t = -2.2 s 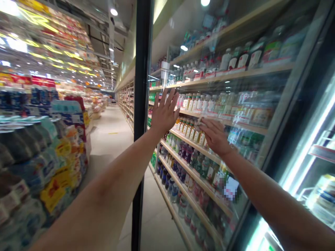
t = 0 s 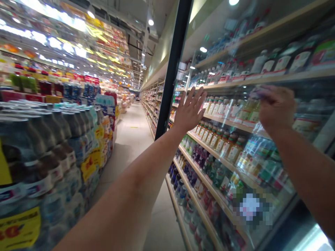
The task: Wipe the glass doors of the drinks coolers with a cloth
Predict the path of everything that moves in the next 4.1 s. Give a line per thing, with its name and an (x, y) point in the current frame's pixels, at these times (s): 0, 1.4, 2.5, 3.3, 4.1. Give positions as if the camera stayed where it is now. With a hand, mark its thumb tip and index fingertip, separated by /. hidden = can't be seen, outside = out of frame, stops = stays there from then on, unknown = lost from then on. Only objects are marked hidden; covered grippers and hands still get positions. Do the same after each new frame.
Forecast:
small pale cloth: (260, 93) (269, 103) (266, 107) (226, 113) (218, 116)
right hand: (258, 99)/(252, 95) (268, 109)/(260, 105) (268, 111)/(261, 106) (228, 113)/(224, 113) (218, 121)/(212, 119)

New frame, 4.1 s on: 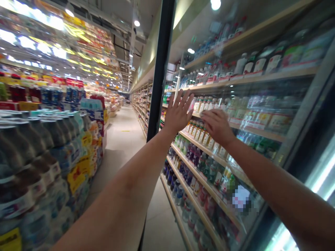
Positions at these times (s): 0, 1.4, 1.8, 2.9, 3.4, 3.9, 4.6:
small pale cloth: (205, 116) (231, 114) (247, 111) (273, 111) (275, 117) (245, 122) (229, 105)
right hand: (206, 121)/(199, 119) (234, 116)/(227, 113) (246, 114)/(240, 111) (270, 116)/(265, 110) (273, 121)/(268, 114) (246, 123)/(240, 120) (228, 112)/(220, 110)

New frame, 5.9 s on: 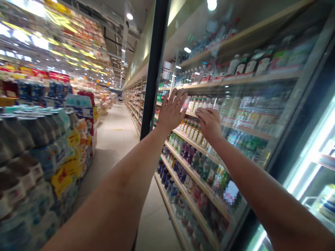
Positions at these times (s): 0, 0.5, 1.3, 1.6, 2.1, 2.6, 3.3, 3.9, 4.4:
small pale cloth: (200, 112) (207, 118) (233, 117) (243, 116) (245, 109) (243, 108) (215, 112) (206, 109) (192, 115)
left hand: (186, 108)/(187, 94) (187, 108)/(188, 94) (186, 109)/(187, 94) (186, 109)/(187, 94) (186, 109)/(187, 94) (186, 109)/(188, 94) (186, 109)/(187, 94) (188, 111)/(190, 96) (190, 126)/(196, 114)
right hand: (198, 118)/(192, 116) (206, 124)/(200, 121) unknown

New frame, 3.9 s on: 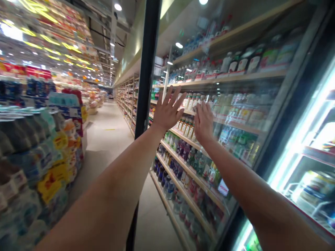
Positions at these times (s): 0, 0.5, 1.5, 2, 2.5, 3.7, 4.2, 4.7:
small pale cloth: (202, 107) (188, 114) (190, 145) (194, 145) (190, 141) (185, 133) (179, 148) (188, 150)
left hand: (184, 109)/(186, 94) (186, 124)/(192, 113) (183, 152)/(194, 143) (186, 149)/(197, 144) (184, 147)/(196, 142) (183, 144)/(192, 135) (172, 154)/(183, 146) (179, 152)/(192, 147)
right hand: (197, 116)/(197, 104) (196, 142)/(201, 128) (200, 151)/(200, 140) (200, 151)/(200, 140) (201, 152)/(201, 140) (203, 154)/(206, 144) stops

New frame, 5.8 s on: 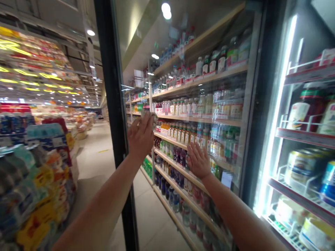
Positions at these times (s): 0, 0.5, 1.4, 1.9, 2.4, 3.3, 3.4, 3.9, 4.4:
small pale cloth: (149, 119) (157, 123) (180, 144) (175, 148) (203, 117) (212, 101) (217, 98) (209, 95) (206, 94)
left hand: (156, 134)/(159, 121) (164, 135)/(168, 122) (176, 152)/(183, 146) (173, 165)/(167, 153) stops
right hand: (189, 158)/(187, 146) (189, 156)/(187, 145) (187, 156)/(186, 142) (173, 156)/(172, 146) (204, 125)/(197, 113) (208, 111)/(206, 98) (212, 107)/(213, 92) (203, 101)/(204, 88) (203, 97)/(204, 83)

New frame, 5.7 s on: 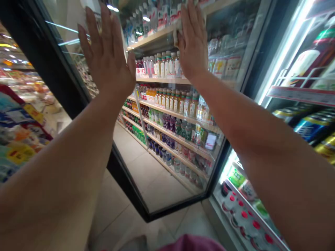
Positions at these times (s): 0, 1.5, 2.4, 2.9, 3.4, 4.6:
small pale cloth: (186, 29) (162, 37) (171, 36) (180, 39) (186, 53) (245, 19)
right hand: (183, 38)/(179, 13) (158, 44)/(155, 16) (166, 47)/(163, 19) (174, 43)/(172, 15) (184, 57)/(183, 33) (242, 2)/outside

